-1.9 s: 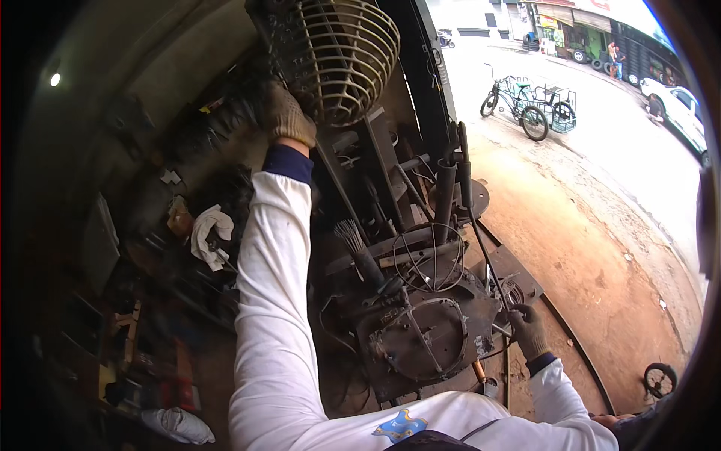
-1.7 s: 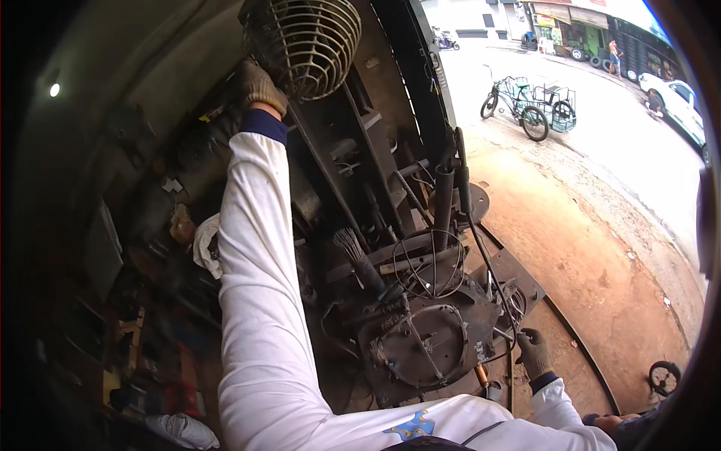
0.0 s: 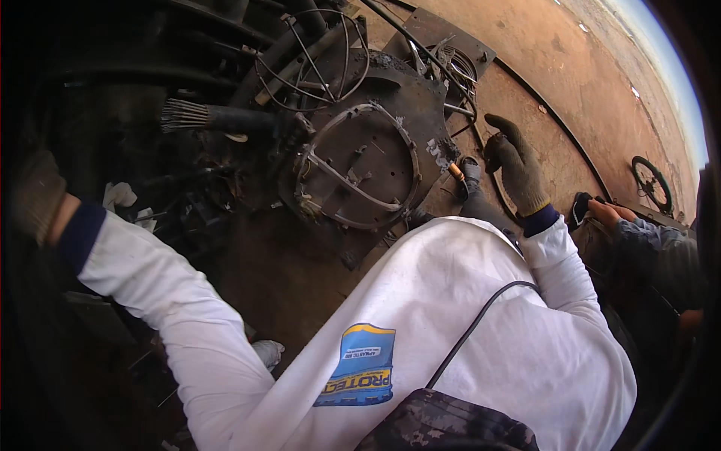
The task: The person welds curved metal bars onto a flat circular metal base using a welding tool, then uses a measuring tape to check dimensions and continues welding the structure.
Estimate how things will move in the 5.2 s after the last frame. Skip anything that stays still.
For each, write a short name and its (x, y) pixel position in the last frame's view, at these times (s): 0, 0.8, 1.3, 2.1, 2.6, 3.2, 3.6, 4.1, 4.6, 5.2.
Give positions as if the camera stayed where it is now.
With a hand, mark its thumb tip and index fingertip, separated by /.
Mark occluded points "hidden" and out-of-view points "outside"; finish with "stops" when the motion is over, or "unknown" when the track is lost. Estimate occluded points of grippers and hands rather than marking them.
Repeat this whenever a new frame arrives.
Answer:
metal ball-peen hammer: (287, 147) (287, 147) (287, 147) (287, 147) (287, 147) (287, 147) (287, 147) (287, 147) (289, 137) (248, 136)
white chalk piece: hidden (378, 240) (287, 173) hidden hidden hidden hidden hidden hidden hidden
right hand: (499, 139)/(487, 122) (388, 248)/(374, 212) (438, 196)/(433, 174) (460, 162)/(456, 144) (458, 62)/(449, 54) outside (381, 12)/(371, 9) (421, 56)/(412, 51) (458, 92)/(452, 83) (442, 96)/(434, 85)

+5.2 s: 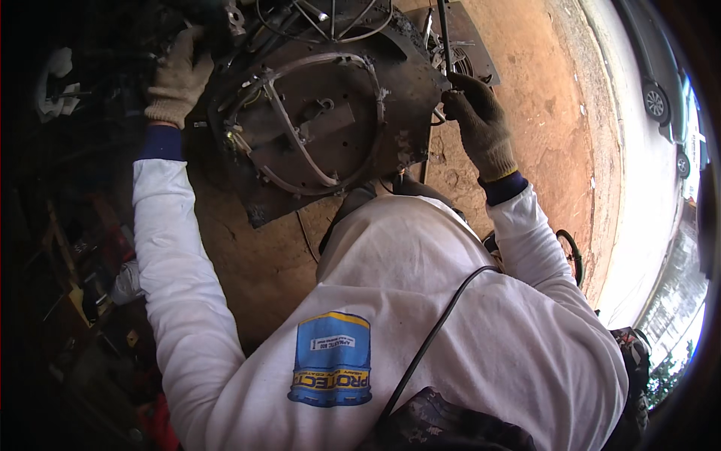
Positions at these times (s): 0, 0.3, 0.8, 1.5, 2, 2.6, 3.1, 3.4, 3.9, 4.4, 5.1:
metal ball-peen hammer: (214, 28) (173, 32) (476, 90) (361, 115) (359, 120) (364, 124) (364, 119) (362, 115) (369, 108) (363, 112) (366, 106)
left hand: (206, 49)/(208, 28) (182, 44)/(173, 20) (453, 144)/(451, 125) (339, 179)/(318, 167) (325, 177)/(310, 175) (341, 181)/(334, 166) (340, 180)/(335, 168) (340, 177)/(330, 173) (338, 176)/(331, 168) stops
right hand: (452, 94)/(448, 79) (435, 83)/(433, 56) (442, 150)/(444, 100) (392, 155)/(384, 129) (378, 168)/(373, 131) (368, 166)/(370, 136) (365, 159)/(368, 129) (359, 154)/(361, 121) (364, 147)/(368, 122) (367, 148)/(368, 122) (372, 148)/(374, 128)

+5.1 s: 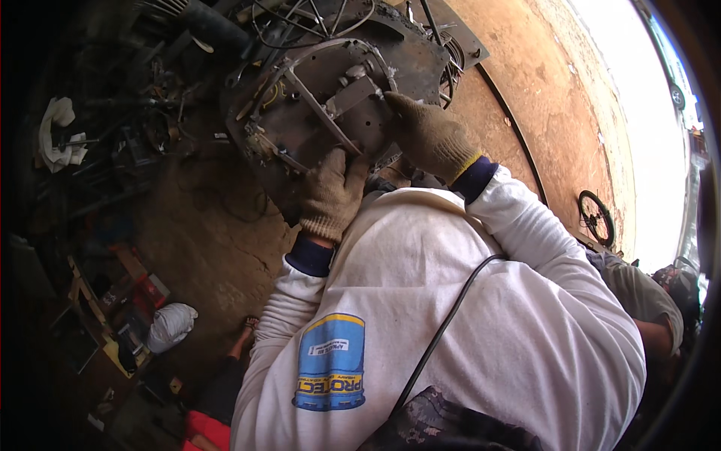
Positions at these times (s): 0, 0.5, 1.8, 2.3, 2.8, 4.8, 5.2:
metal ball-peen hammer: (377, 92) (378, 90) (440, 98) (438, 84) (433, 86) (242, 76) (249, 76)
left hand: (364, 158)/(356, 153) (365, 159)/(357, 150) (364, 162)/(355, 152) (365, 163)/(354, 153) (367, 162)/(357, 160) (221, 109)/(218, 94) (230, 107)/(229, 90)
right hand: (393, 126)/(391, 108) (399, 134)/(391, 110) (448, 118)/(432, 109) (450, 99)/(429, 102) (444, 101)/(430, 109) (416, 94)/(407, 78) (417, 92)/(408, 77)

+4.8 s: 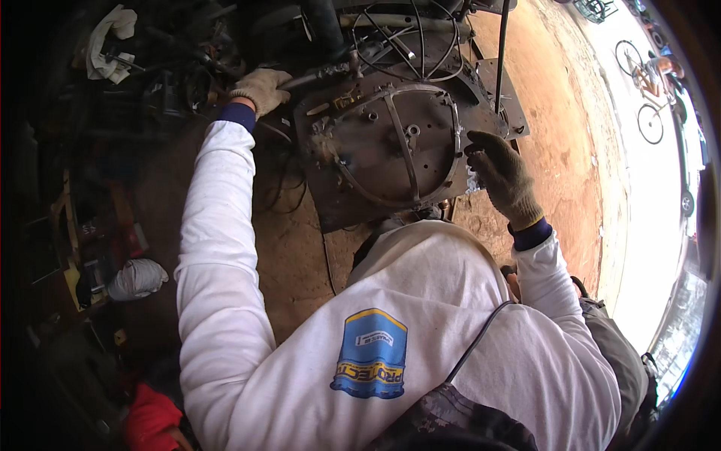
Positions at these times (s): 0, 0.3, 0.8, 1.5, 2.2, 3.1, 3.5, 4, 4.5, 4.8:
metal ball-peen hammer: (321, 73) (325, 76) (336, 70) stops
yellow-bladed tape measure: (346, 99) (346, 99) (353, 93) (464, 196) (484, 200) (475, 115) (457, 116) (461, 106) (472, 109) (477, 108)
left hand: (288, 95)/(288, 79) (295, 97)/(298, 80) (352, 104)/(355, 79) (466, 218)/(455, 160) (429, 202)/(421, 184) (369, 139)/(374, 129) (371, 146)/(373, 143) (316, 145)/(312, 135) (322, 149)/(317, 145) (317, 148)/(312, 145)
right hand: (477, 155)/(472, 138) (477, 153)/(472, 137) (483, 152)/(478, 135) (461, 260)/(459, 159) (489, 228)/(471, 187) (479, 131)/(467, 117) (463, 134)/(453, 123) (477, 125)/(455, 108) (479, 123)/(462, 106) (478, 120)/(463, 107)

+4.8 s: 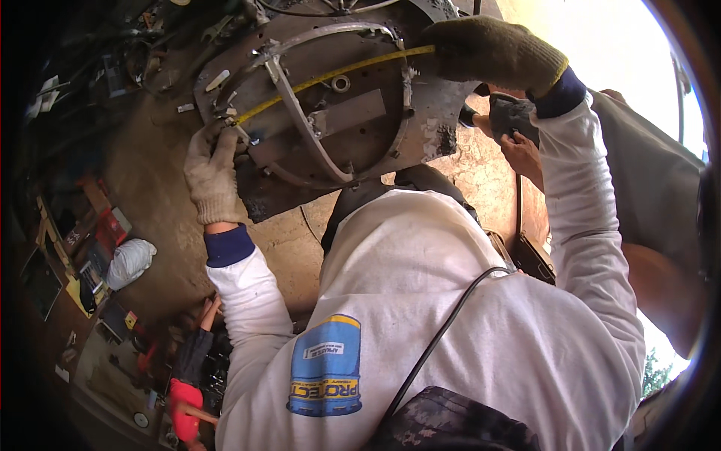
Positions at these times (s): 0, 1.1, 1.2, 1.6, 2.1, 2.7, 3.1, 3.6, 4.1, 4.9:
yellow-bladed tape measure: (437, 50) (443, 49) (442, 49) (422, 49) (404, 53) (419, 49) (426, 48) (431, 48) (429, 51) (413, 49)
right hand: (441, 64)/(420, 44) (456, 71)/(436, 49) (456, 72)/(433, 48) (462, 68)/(442, 42) (464, 66)/(454, 36) (469, 68)/(453, 40) (467, 70)/(450, 40) (470, 68)/(457, 40) stops

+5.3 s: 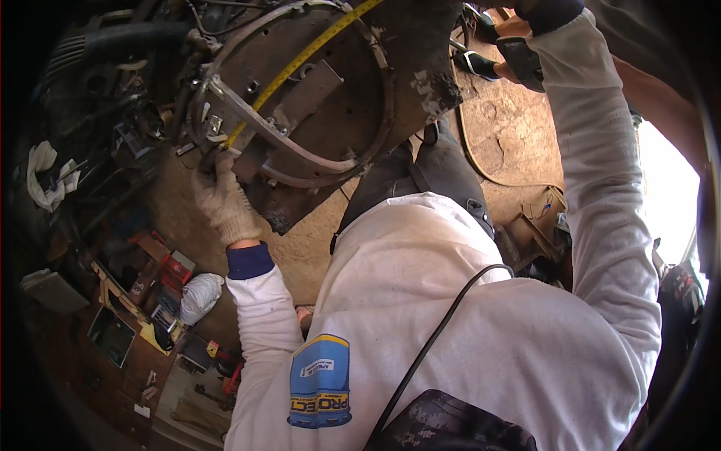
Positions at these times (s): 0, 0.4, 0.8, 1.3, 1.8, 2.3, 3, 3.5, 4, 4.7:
yellow-bladed tape measure: (370, 5) outside outside (384, 1) outside outside (325, 9) (328, 5) outside (167, 187)
left hand: (223, 155)/(218, 151) (227, 154)/(217, 151) (227, 153)/(221, 147) (229, 148)/(226, 141) (224, 142)/(210, 136) (216, 145)/(207, 137) (216, 144)/(204, 136) (214, 143)/(203, 135) (217, 157)/(210, 152) (181, 176)/(172, 149)
right hand: outside outside (428, 9)/outside (415, 8)/outside outside (368, 6)/outside outside outside (404, 24)/outside (338, 237)/(303, 99)

